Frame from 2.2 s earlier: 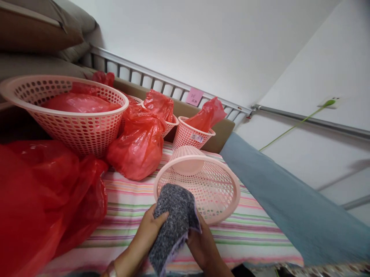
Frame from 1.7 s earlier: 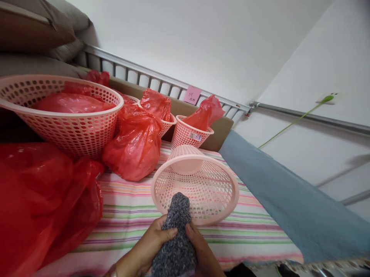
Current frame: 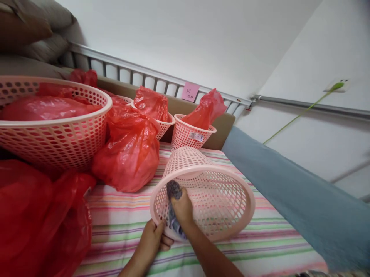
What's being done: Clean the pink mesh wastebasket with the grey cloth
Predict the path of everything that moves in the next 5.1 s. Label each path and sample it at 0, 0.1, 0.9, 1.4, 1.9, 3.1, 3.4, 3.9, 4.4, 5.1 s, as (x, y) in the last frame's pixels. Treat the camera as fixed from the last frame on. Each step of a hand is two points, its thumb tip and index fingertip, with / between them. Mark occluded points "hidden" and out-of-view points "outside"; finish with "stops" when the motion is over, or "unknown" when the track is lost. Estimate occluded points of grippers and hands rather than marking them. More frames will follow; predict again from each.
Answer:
grey cloth: (173, 206) (175, 198) (170, 219) (177, 193) (179, 193) (176, 190) (171, 229) (175, 192) (174, 197) (175, 192)
left hand: (168, 214)/(169, 224) (169, 214)/(171, 226) (162, 209)/(163, 222) (165, 209)/(165, 221) (159, 206)/(162, 214) (159, 206)/(161, 221) (164, 213)/(167, 227) (167, 212)/(171, 233) (161, 211)/(165, 229) (170, 214)/(171, 219)
right hand: (174, 196)/(177, 190) (175, 183)/(178, 181) (175, 223)/(172, 204) (176, 179)/(177, 173) (178, 183)/(177, 176) (178, 181)/(175, 175) (178, 230)/(173, 214) (176, 177)/(175, 173) (176, 193)/(174, 185) (176, 176)/(175, 172)

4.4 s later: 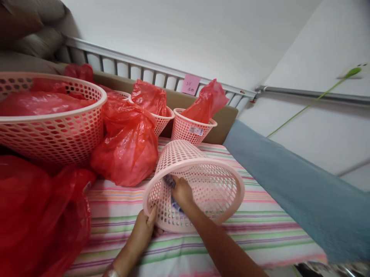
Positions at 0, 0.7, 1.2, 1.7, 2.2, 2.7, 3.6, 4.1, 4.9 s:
grey cloth: (172, 191) (175, 186) (172, 201) (176, 193) (175, 188) (171, 210) (171, 205) (176, 193) (172, 214)
left hand: (158, 204)/(163, 221) (167, 207)/(169, 212) (161, 207)/(164, 212) (165, 207)/(169, 214) (161, 202)/(165, 213) (162, 204)/(167, 221) (159, 205)/(163, 212) (165, 208)/(170, 230) (163, 210)/(167, 224)
right hand: (175, 187)/(173, 179) (175, 170)/(175, 167) (175, 198)/(173, 187) (177, 176)/(177, 171) (177, 178)/(176, 171) (176, 210)/(172, 196) (176, 206)/(172, 195) (177, 180)/(175, 174) (177, 212)/(173, 199)

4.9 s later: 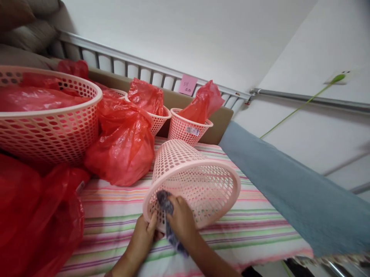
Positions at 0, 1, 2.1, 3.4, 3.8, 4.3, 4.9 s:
grey cloth: (168, 213) (170, 186) (170, 183) (170, 181) (167, 188) (164, 203) (170, 184)
left hand: (159, 209)/(163, 223) (156, 204)/(160, 219) (154, 201)/(157, 211) (159, 201)/(163, 215) (152, 197)/(153, 211) (154, 199)/(157, 213) (158, 203)/(160, 211)
right hand: (173, 211)/(169, 198) (171, 178)/(170, 171) (172, 169)/(171, 165) (172, 167)/(172, 163) (171, 184)/(169, 177) (169, 199)/(166, 188) (171, 170)/(170, 166)

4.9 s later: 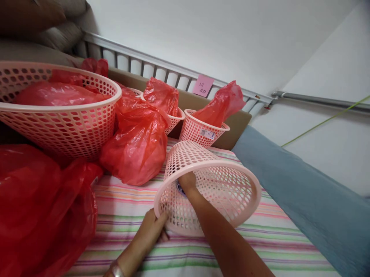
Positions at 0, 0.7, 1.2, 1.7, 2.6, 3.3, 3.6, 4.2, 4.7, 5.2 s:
grey cloth: (180, 187) (175, 225) (179, 193) (180, 188) (177, 199) (174, 213) (177, 199) (177, 191) (188, 239) (184, 192)
pink mesh wastebasket: (203, 189) (201, 192) (204, 192) (206, 189) (203, 190) (197, 190) (199, 189) (199, 188) (216, 205) (213, 197)
left hand: (169, 207)/(170, 215) (169, 208)/(171, 219) (170, 208)/(171, 212) (173, 208)/(172, 210) (173, 209)/(175, 214) (161, 202)/(164, 201) (164, 207)/(165, 195) (164, 207)/(166, 212) (180, 225)/(181, 227) (177, 219)/(177, 216)
right hand: (181, 172)/(180, 168) (182, 231)/(176, 213) (183, 176)/(183, 172) (182, 173)/(182, 169) (179, 193)/(179, 186) (179, 215)/(177, 203) (180, 197)/(179, 186) (178, 175)/(176, 170) (196, 256)/(187, 232) (187, 175)/(186, 173)

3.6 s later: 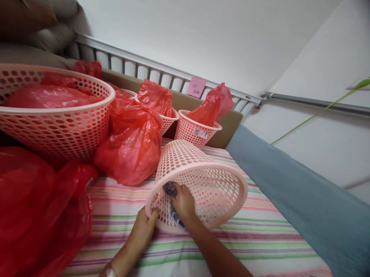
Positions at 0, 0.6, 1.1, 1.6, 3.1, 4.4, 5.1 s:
grey cloth: (172, 199) (173, 191) (183, 237) (180, 192) (177, 185) (175, 183) (174, 200)
pink mesh wastebasket: (193, 187) (193, 186) (209, 202) (206, 195) (196, 191) (194, 188) (198, 190)
left hand: (159, 206)/(160, 195) (159, 206)/(162, 211) (174, 223)/(176, 225) (172, 217)/(173, 215) (160, 203)/(161, 213) (156, 199)/(159, 216) (162, 206)/(163, 232)
right hand: (175, 196)/(174, 185) (173, 175)/(172, 170) (191, 252)/(182, 230) (182, 175)/(181, 173) (180, 175)/(178, 171) (180, 174)/(177, 169) (177, 195)/(175, 185)

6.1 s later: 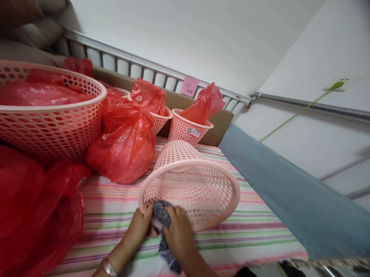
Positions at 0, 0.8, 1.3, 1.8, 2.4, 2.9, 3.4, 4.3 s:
grey cloth: (164, 223) (168, 182) (164, 221) (164, 209) (165, 197) (171, 197) (169, 184) (171, 187)
pink mesh wastebasket: (185, 183) (186, 184) (187, 187) (192, 182) (186, 184) (194, 190) (188, 185) (193, 187)
right hand: (167, 224)/(164, 210) (172, 173)/(170, 169) (169, 221)/(165, 206) unknown

